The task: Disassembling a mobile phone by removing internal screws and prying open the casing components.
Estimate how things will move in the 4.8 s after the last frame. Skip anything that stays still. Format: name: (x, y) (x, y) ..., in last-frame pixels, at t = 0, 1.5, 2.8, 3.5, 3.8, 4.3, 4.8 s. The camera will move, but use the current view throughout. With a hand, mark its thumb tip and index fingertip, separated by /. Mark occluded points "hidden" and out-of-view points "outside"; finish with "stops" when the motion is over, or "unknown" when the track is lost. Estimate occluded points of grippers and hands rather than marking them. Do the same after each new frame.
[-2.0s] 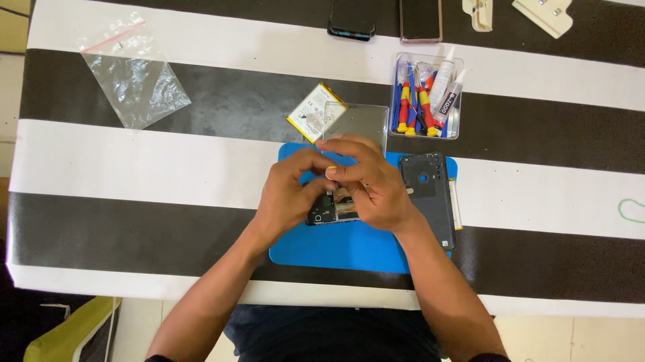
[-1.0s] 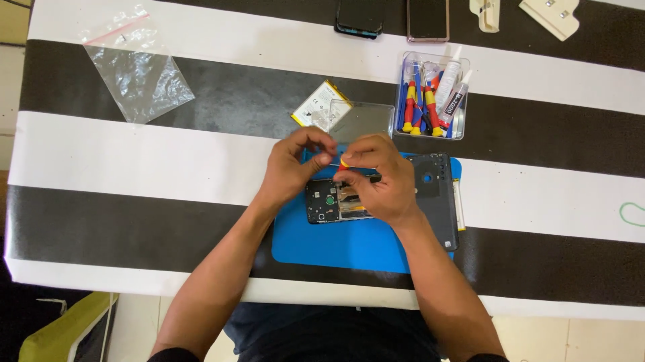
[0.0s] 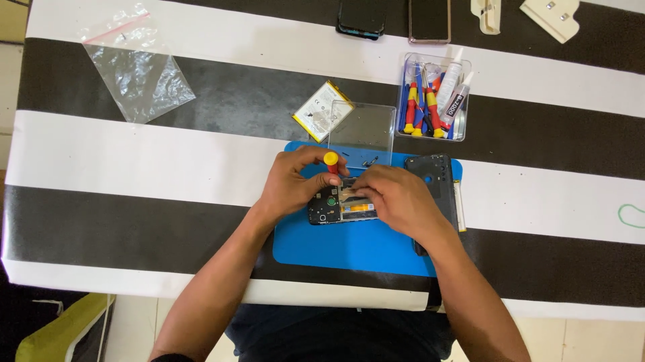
red and yellow screwdriver: (333, 168) (332, 168) (322, 163) (273, 185) (274, 186) (270, 187) (269, 186)
black motherboard cover: (324, 205) (324, 205) (324, 205) (324, 199) (323, 199) (323, 199) (339, 181)
left hand: (342, 179)/(343, 163) (341, 179)/(342, 164) (335, 174)/(334, 156) (288, 188)/(282, 175) (288, 187)/(282, 178) (281, 189)/(276, 177) (281, 189)/(277, 177)
right hand: (361, 189)/(355, 190) (349, 192)/(347, 195) (350, 188)/(346, 190) (347, 192)/(347, 193) (345, 193)/(346, 196) (349, 192)/(348, 192) (367, 182)/(364, 180)

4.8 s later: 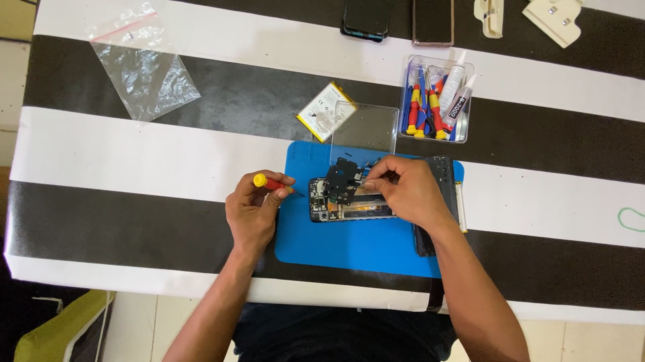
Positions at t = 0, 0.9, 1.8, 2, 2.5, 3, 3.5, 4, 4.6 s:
red and yellow screwdriver: (273, 185) (273, 184) (272, 185) (271, 184) (271, 184) (272, 184) (270, 184) (272, 183) (281, 239)
black motherboard cover: (343, 181) (368, 127) (367, 130) (367, 130) (405, 108) (404, 112) (425, 110) (482, 139) (480, 141)
left hand: (285, 187)/(281, 176) (284, 187)/(280, 175) (283, 186)/(279, 174) (283, 186)/(279, 175) (283, 186)/(279, 174) (284, 186)/(279, 174) (282, 186)/(277, 174) (285, 186)/(279, 176) (298, 234)/(298, 214)
right hand: (370, 182)/(367, 180) (398, 129)/(399, 141) (379, 144)/(386, 151) (378, 141)/(386, 152) (417, 128)/(425, 131) (413, 130)/(422, 135) (438, 132)/(445, 141) (493, 152)/(496, 155) (394, 224)/(399, 186)

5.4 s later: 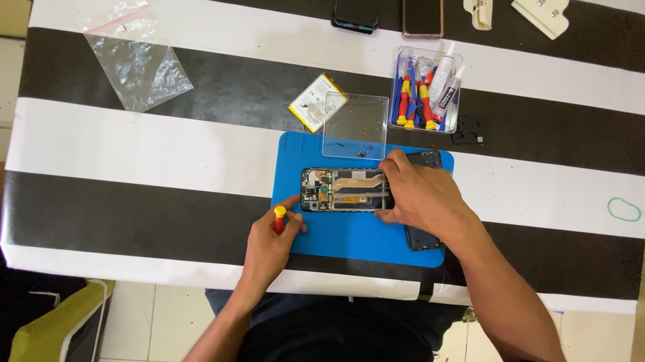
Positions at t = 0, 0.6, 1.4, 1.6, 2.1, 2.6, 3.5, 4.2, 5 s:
red and yellow screwdriver: (278, 222) (271, 178) (313, 174) (314, 169) (307, 154) (285, 202) (304, 216) (314, 228) (314, 231)
opened phone body: (348, 190) (328, 198) (325, 224) (326, 220) (326, 218) (326, 218) (335, 211) stops
left hand: (295, 217)/(297, 200) (289, 179)/(292, 163) (322, 176)/(331, 175) (324, 171)/(331, 169) (323, 161)/(325, 152) (302, 205)/(303, 200) (315, 220)/(314, 202) (314, 229)/(322, 203) (309, 233)/(322, 203)
right hand: (384, 211)/(385, 169) (325, 237)/(369, 218) (314, 276)/(346, 236) (315, 270)/(349, 229) (381, 163)/(382, 152) (369, 218)/(363, 205) (331, 226)/(358, 192) (334, 238)/(342, 210) (335, 240)/(331, 212)

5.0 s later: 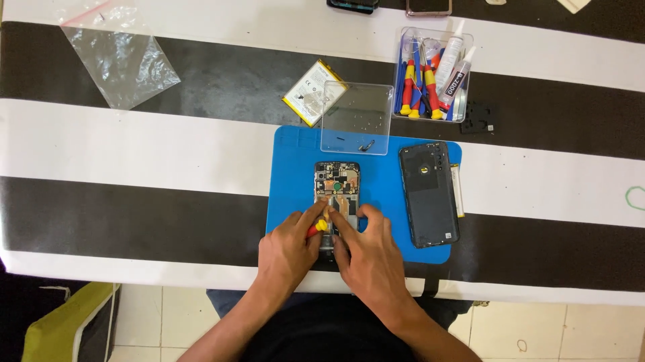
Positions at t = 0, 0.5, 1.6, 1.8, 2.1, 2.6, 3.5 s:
black phone back cover: (428, 194) (428, 194) (434, 186) (437, 189) (425, 194) (393, 214) (392, 208)
left hand: (310, 230)/(323, 200) (318, 225)/(323, 203) (320, 227)/(323, 201) (317, 227)/(322, 201) (316, 226)/(322, 199) (316, 227)/(322, 199) (321, 222)/(323, 198)
right hand: (337, 239)/(333, 210) (340, 254)/(335, 226) (469, 189)/(491, 162) (485, 192)/(496, 172) (460, 217)/(479, 188) (427, 240)/(437, 239) (415, 246)/(420, 246)

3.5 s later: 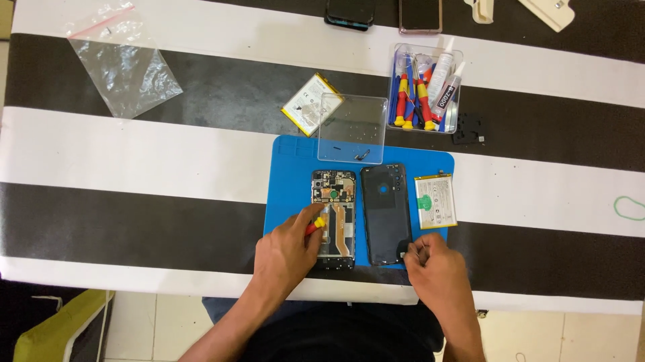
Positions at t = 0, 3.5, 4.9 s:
red and yellow screwdriver: (313, 226) (273, 156) (455, 151)
left hand: (318, 229)/(320, 205) (265, 127)/(295, 122) (338, 177)/(341, 174)

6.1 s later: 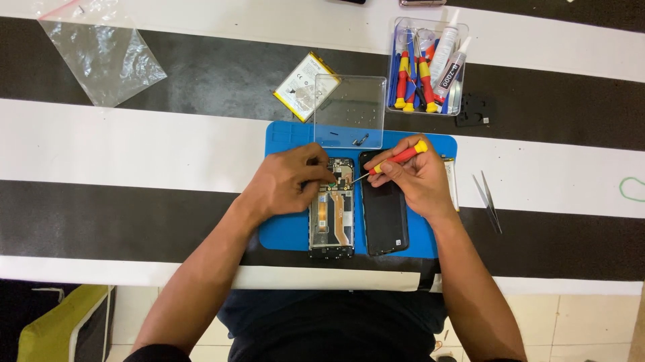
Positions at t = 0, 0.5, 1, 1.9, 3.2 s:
red and yellow screwdriver: (396, 161) (422, 157) (430, 147) (431, 153) (458, 150)
yellow-edged white battery: (306, 86) (306, 86) (306, 86) (316, 83) (351, 154)
left hand: (317, 174)/(331, 182) (322, 206)/(352, 205) (384, 308)/(426, 298) (307, 102)/(304, 61) (337, 162)/(341, 143)
right hand: (384, 164)/(394, 153) (419, 154)/(425, 142) (432, 145)/(437, 136) (422, 148)/(437, 137) (432, 155)/(440, 145)

